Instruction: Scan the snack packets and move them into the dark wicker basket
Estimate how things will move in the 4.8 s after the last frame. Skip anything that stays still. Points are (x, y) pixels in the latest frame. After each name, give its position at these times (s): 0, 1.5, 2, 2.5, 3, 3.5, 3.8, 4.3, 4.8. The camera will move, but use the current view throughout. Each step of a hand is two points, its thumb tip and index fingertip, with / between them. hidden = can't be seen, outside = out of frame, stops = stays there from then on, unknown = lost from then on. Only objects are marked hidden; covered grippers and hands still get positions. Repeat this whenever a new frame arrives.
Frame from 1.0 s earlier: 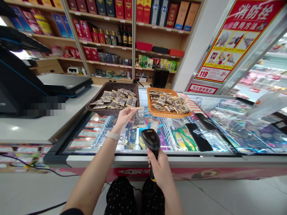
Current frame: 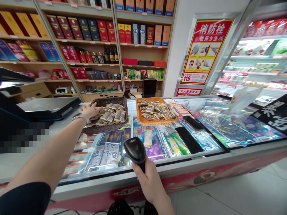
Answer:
black handheld barcode scanner: (135, 152) (154, 149) (140, 148) (143, 149) (144, 149) (140, 149) (138, 149) (159, 146) (165, 146)
clear snack packet with tan edges: hidden (134, 116) (135, 125) (136, 126) (136, 127) hidden hidden hidden hidden
right hand: (133, 162)/(131, 161) (152, 157)/(149, 160) (137, 156)/(136, 155) (139, 156)/(139, 155) (140, 156)/(140, 157) (137, 156)/(135, 155) (135, 157)/(133, 157) (158, 153)/(153, 154) (163, 153)/(159, 154)

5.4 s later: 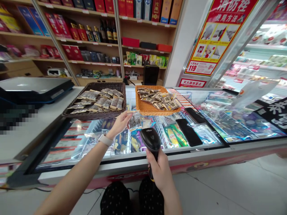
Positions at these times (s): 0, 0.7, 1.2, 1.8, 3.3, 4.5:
black handheld barcode scanner: (151, 141) (142, 144) (142, 144) (142, 144) (142, 143) (167, 139)
left hand: (134, 114)/(134, 115) (131, 115)/(132, 117) (131, 115)/(132, 117) (131, 115)/(132, 117) (131, 113)/(131, 116) (155, 101)/(154, 99)
right hand: (148, 149)/(144, 148) (138, 151)/(137, 150) (138, 151)/(137, 149) (138, 151)/(137, 150) (138, 152)/(137, 151) (165, 145)/(160, 146)

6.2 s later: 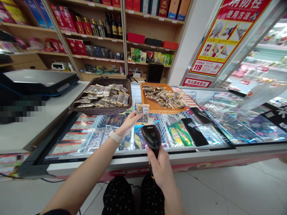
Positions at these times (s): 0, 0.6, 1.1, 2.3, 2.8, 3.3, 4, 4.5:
black handheld barcode scanner: (152, 138) (151, 138) (151, 139) (148, 139) (151, 138) (164, 138) (173, 140) (172, 140)
clear snack packet with tan edges: (142, 113) (143, 114) (141, 114) (91, 79) hidden hidden hidden hidden
left hand: (145, 114)/(146, 112) (145, 114)/(146, 113) (144, 114)/(145, 111) (92, 79)/(86, 75) (103, 85)/(94, 82) (163, 96)/(163, 93) (179, 103)/(174, 102) (178, 102)/(173, 101)
right hand: (148, 146)/(145, 144) (148, 144)/(145, 143) (147, 146)/(146, 144) (144, 148)/(140, 148) (149, 148)/(145, 147) (162, 146)/(156, 146) (171, 147)/(165, 148) (171, 148)/(165, 148)

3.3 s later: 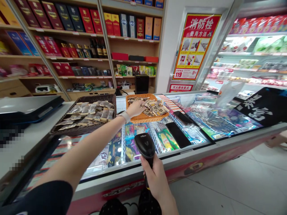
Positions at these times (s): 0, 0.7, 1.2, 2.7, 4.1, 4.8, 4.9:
black handheld barcode scanner: (145, 147) (154, 147) (154, 148) (135, 153) (130, 158) (126, 156) (127, 155)
clear snack packet with tan edges: hidden hidden (158, 107) (124, 131) (122, 136) (97, 107) (99, 108)
left hand: (145, 107)/(145, 104) (161, 111)/(158, 110) (160, 110)/(157, 110) (123, 123)/(123, 125) (121, 127)/(122, 129) (97, 101)/(93, 104) (99, 103)/(94, 103)
right hand: (142, 155)/(139, 157) (151, 155)/(149, 157) (152, 156)/(149, 157) (130, 164)/(130, 157) (126, 166)/(127, 165) (120, 170)/(119, 169) (123, 170)/(121, 169)

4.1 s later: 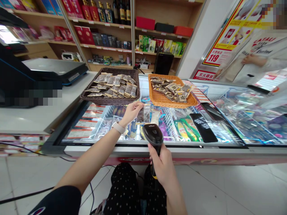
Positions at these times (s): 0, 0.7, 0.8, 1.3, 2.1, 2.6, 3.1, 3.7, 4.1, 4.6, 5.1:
black handheld barcode scanner: (153, 136) (153, 134) (154, 134) (174, 135) (187, 136) (170, 135) (172, 135) (165, 135) (164, 135) (164, 135) (164, 132)
clear snack packet with tan edges: (143, 113) (120, 78) (122, 81) hidden hidden hidden hidden hidden hidden hidden hidden
clear snack packet with tan edges: hidden hidden hidden hidden (185, 89) (157, 108) (159, 109) (152, 107) (154, 110) (154, 110) (135, 71)
left hand: (145, 104)/(144, 107) (120, 72)/(116, 74) (122, 75)/(117, 74) (174, 91)/(176, 87) (186, 84)/(182, 90) (160, 98)/(152, 105) (153, 108)/(151, 107) (155, 110)/(154, 105) (156, 110)/(156, 106) (156, 109)/(156, 106) (138, 72)/(136, 70)
right hand: (150, 143)/(147, 142) (149, 146)/(144, 144) (151, 147)/(146, 144) (172, 144)/(165, 143) (184, 143)/(178, 144) (167, 143)/(162, 139) (168, 142)/(164, 140) (162, 143)/(160, 139) (160, 142)/(158, 138) (160, 142)/(158, 141) (161, 141)/(157, 138)

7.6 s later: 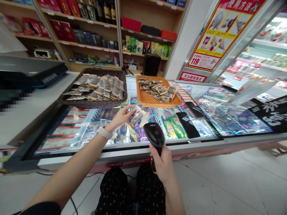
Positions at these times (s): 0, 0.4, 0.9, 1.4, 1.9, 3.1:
black handheld barcode scanner: (154, 136) (155, 136) (149, 138) (142, 141) (142, 142) (155, 136)
clear snack packet with tan edges: (136, 116) (140, 118) (130, 118) (131, 118) (131, 118) (119, 84)
left hand: (137, 112)/(137, 108) (136, 121)/(136, 114) (135, 108)/(134, 109) (135, 108)/(134, 109) (135, 108)/(134, 109) (119, 70)/(114, 63)
right hand: (151, 144)/(148, 141) (151, 144)/(149, 142) (146, 148)/(144, 148) (139, 150)/(137, 149) (139, 151)/(137, 149) (152, 144)/(148, 143)

